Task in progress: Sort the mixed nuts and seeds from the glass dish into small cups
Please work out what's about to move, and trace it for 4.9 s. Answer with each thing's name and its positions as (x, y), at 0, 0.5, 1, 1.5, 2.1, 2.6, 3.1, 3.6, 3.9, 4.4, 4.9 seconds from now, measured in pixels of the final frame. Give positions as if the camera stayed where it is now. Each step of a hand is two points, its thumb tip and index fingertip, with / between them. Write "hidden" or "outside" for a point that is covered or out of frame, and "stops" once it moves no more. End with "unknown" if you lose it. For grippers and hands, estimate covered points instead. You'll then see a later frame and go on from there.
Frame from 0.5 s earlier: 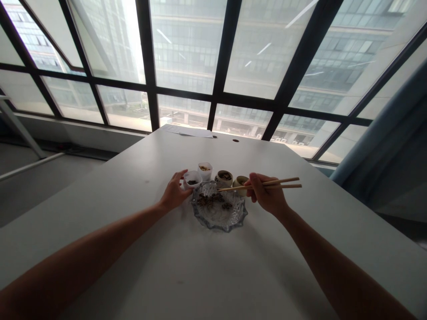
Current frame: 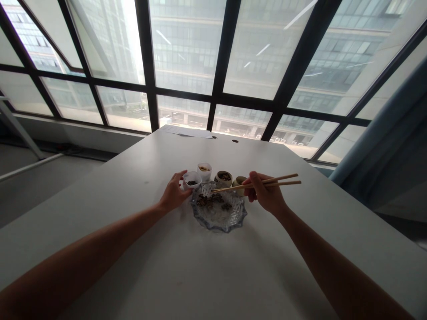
pair of wooden chopsticks: (257, 185) (249, 187) (253, 189) (245, 196) (246, 195) (249, 185) (229, 188) (244, 196) stops
right hand: (249, 173)/(243, 187) (242, 176)/(237, 189) (245, 178)/(239, 190) (233, 189)/(236, 203) (236, 185)/(237, 200) (251, 170)/(243, 184) (219, 181)/(218, 189) (234, 184)/(234, 200) (234, 189)/(236, 204) (235, 187)/(235, 203) (236, 185)/(235, 199)

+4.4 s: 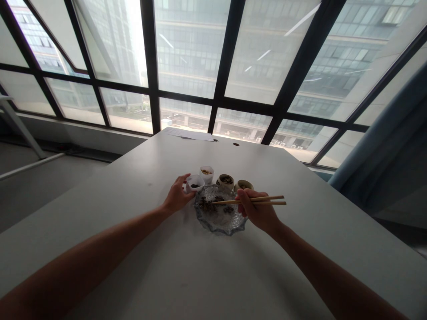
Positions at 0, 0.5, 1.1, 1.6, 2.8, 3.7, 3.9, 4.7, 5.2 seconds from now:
pair of wooden chopsticks: (248, 201) (249, 199) (248, 197) (250, 197) (247, 193) (250, 196) (244, 197) (277, 186) (278, 185)
left hand: (195, 191)/(190, 174) (194, 191)/(191, 174) (195, 191)/(190, 174) (195, 191)/(190, 174) (195, 191)/(191, 175) (188, 183)/(191, 169) (205, 180)/(206, 170) (230, 186)/(228, 168) (227, 183)/(225, 168)
right hand: (238, 191)/(238, 206) (238, 189)/(237, 202) (238, 185)/(237, 200) (239, 186)/(235, 198) (245, 180)/(239, 194) (252, 179)/(244, 194) (236, 186)/(234, 199) (288, 172)/(275, 185) (283, 171)/(264, 183)

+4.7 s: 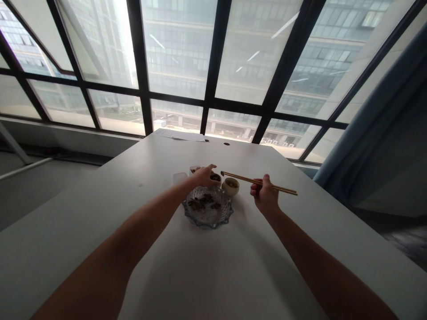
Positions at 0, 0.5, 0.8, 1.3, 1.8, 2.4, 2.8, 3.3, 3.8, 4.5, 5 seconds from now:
pair of wooden chopsticks: (259, 182) (257, 181) (234, 196) (244, 187) (235, 189) (234, 195) (235, 194) (232, 193) (245, 187) (250, 185) (255, 178)
left hand: (219, 184)/(217, 167) (215, 182)/(214, 167) (195, 177)/(196, 169) (180, 183)/(177, 172) (181, 185)/(175, 171) (180, 185)/(175, 171) (180, 185)/(175, 171) (180, 185)/(175, 171) (180, 185)/(174, 170) (218, 183)/(216, 166) (217, 182)/(214, 164)
right hand: (268, 169)/(257, 181) (260, 168)/(246, 180) (225, 186)/(224, 199) (241, 174)/(235, 185) (230, 178)/(225, 190) (225, 183)/(224, 199) (225, 184)/(225, 198) (222, 184)/(223, 197) (248, 173)/(241, 185) (247, 176)/(241, 183) (254, 168)/(245, 176)

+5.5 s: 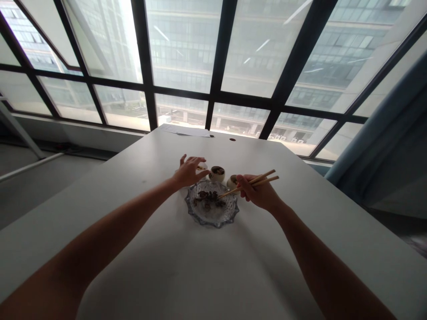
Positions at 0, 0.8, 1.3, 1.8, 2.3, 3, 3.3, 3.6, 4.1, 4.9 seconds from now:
pair of wooden chopsticks: (248, 186) (250, 186) (249, 186) (250, 185) (255, 192) (241, 180) (236, 188) (246, 185) (244, 181) (240, 185)
left hand: (208, 171)/(206, 163) (181, 182)/(175, 169) stops
right hand: (237, 176)/(238, 190) (237, 178)/(240, 191) (236, 180)/(240, 191) (240, 176)/(241, 188) (241, 185)/(241, 188) (233, 165)/(228, 182) (226, 176)/(231, 191) (232, 173)/(240, 191) (231, 172)/(234, 186) (231, 175)/(232, 187)

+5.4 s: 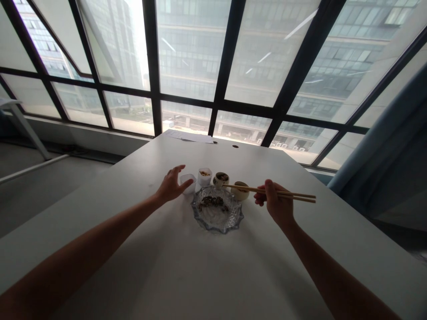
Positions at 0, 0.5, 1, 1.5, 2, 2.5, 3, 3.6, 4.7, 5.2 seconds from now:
pair of wooden chopsticks: (268, 192) (262, 195) (260, 184) (250, 202) (250, 202) (243, 203) (216, 196) (247, 199) (216, 196) (240, 198)
left hand: (192, 181)/(186, 167) (227, 184)/(224, 168) (225, 184)/(224, 167) (221, 176)/(219, 167) (185, 185)/(181, 173) (187, 190)/(181, 173) (190, 192)/(187, 174) stops
right hand: (266, 180)/(259, 190) (252, 187)/(250, 194) (253, 175)/(250, 184) (237, 197)/(244, 207) (237, 194)/(243, 206) (243, 208)/(241, 207) (206, 196)/(208, 198) (238, 192)/(241, 205) (204, 195)/(206, 199) (229, 190)/(233, 205)

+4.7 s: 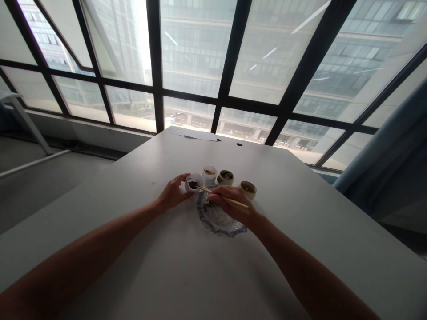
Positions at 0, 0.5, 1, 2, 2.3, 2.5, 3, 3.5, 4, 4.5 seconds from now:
pair of wooden chopsticks: (223, 197) (249, 200) (245, 203) (270, 188) (263, 194) (260, 192) (259, 192) (257, 194) stops
right hand: (211, 197)/(213, 200) (238, 192)/(241, 207) (232, 199)/(235, 208) (263, 174)/(257, 188) (252, 181)/(254, 198) (248, 183)/(251, 197) (243, 185)/(248, 199) (241, 186)/(247, 202) (240, 186)/(245, 201) (248, 181)/(240, 189)

